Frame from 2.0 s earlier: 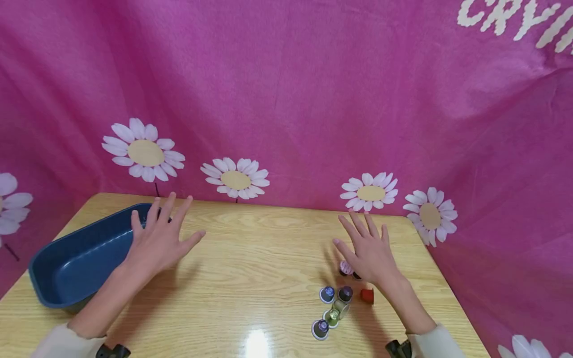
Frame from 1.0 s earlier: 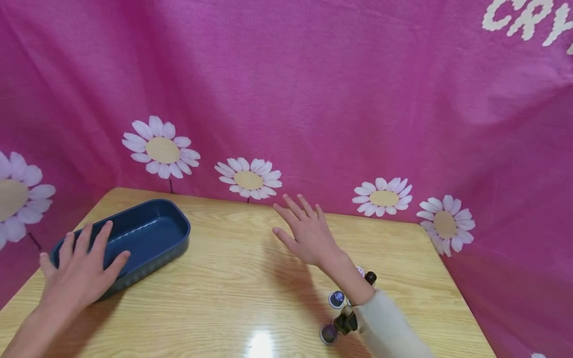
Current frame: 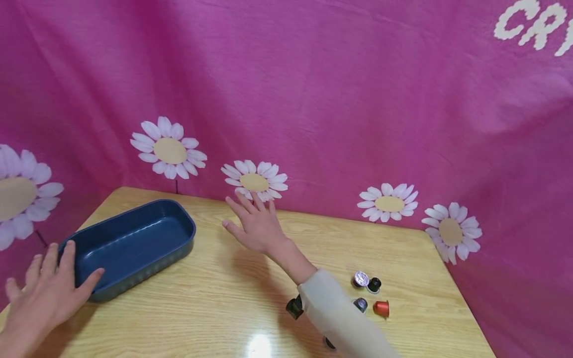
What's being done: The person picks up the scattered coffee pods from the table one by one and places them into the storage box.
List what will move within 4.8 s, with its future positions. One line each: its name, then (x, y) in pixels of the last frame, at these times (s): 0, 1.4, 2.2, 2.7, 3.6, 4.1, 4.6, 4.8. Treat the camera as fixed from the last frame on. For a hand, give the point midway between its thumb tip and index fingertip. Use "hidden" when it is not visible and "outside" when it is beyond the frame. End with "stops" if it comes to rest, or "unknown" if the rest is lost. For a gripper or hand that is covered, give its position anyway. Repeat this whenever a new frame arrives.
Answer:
dark blue plastic storage box: (131, 248) (133, 250) (143, 249) (158, 245) (200, 234) (220, 236) (234, 240) (239, 243)
left hand: (96, 253) (88, 262) (97, 261) (114, 253) (160, 236) (181, 235) (195, 239) unknown
right hand: (232, 209) (200, 221) (210, 226) (223, 224) (261, 224) (278, 232) (292, 237) (296, 240)

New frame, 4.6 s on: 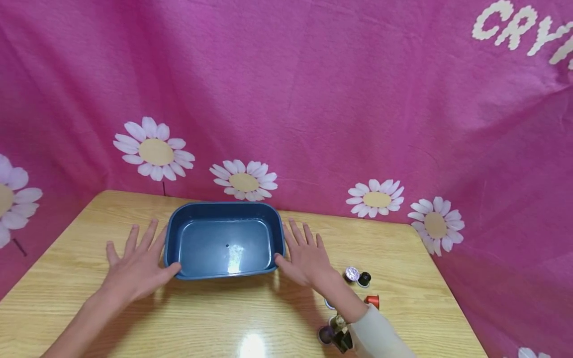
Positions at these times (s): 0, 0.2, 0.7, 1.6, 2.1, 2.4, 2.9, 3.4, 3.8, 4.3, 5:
dark blue plastic storage box: (225, 241) (230, 244) (240, 253) (256, 283) (258, 291) stops
right hand: (283, 236) (287, 238) (298, 248) (312, 277) (314, 286) stops

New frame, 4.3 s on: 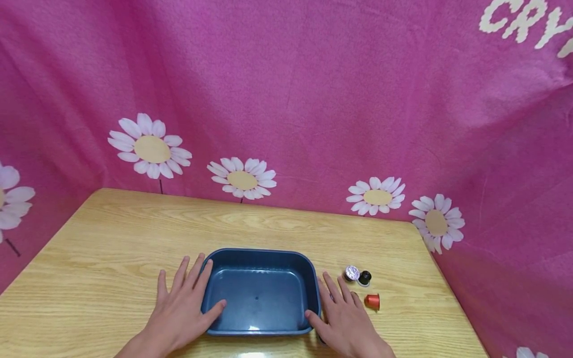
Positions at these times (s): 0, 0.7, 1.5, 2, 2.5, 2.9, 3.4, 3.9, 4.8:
red coffee pod: (372, 300) (372, 300) (372, 300) (372, 298) (372, 299) (373, 300) (374, 298) (371, 283) (307, 260)
right hand: (312, 288) (347, 280) (377, 288) (367, 290) (369, 293) (370, 294) (370, 293) (366, 278) (304, 257)

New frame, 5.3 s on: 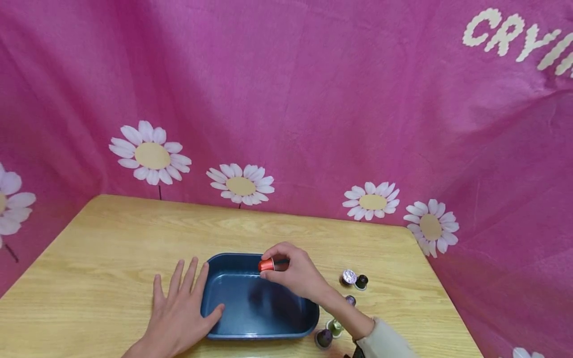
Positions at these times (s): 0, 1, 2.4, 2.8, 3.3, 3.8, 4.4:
red coffee pod: (266, 265) (227, 281) (224, 285) stops
right hand: (266, 263) (228, 281) (227, 284) (227, 283) (234, 274) (282, 254) (346, 258)

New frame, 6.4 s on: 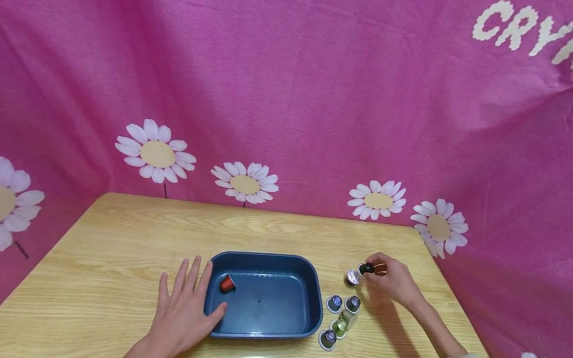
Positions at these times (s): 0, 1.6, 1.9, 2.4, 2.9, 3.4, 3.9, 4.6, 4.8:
black coffee pod: (366, 268) (275, 233) (259, 237) (238, 240) (239, 247) (239, 258) (239, 268) (240, 275) (240, 278)
right hand: (365, 265) (278, 232) (262, 236) (243, 238) (244, 245) (245, 256) (245, 264) (246, 269) (246, 272)

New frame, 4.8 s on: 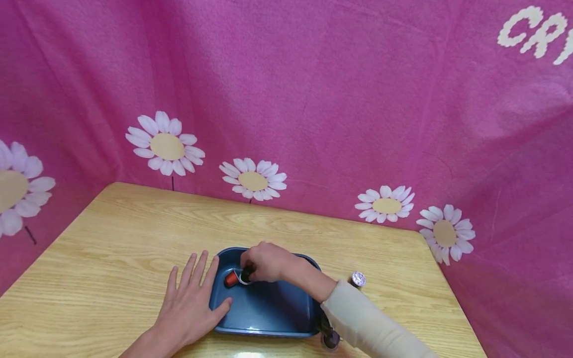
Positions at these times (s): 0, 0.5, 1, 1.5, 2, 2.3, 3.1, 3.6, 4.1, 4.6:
dark coffee pod with silver foil lid: (357, 279) (357, 279) (357, 279) (357, 279) (357, 279) (357, 279) (358, 279) (361, 276) (348, 265) (325, 255)
right hand: (252, 270) (252, 273) (255, 270) (294, 255) (344, 261) (352, 265) (354, 275) (357, 273) (344, 261) (321, 253)

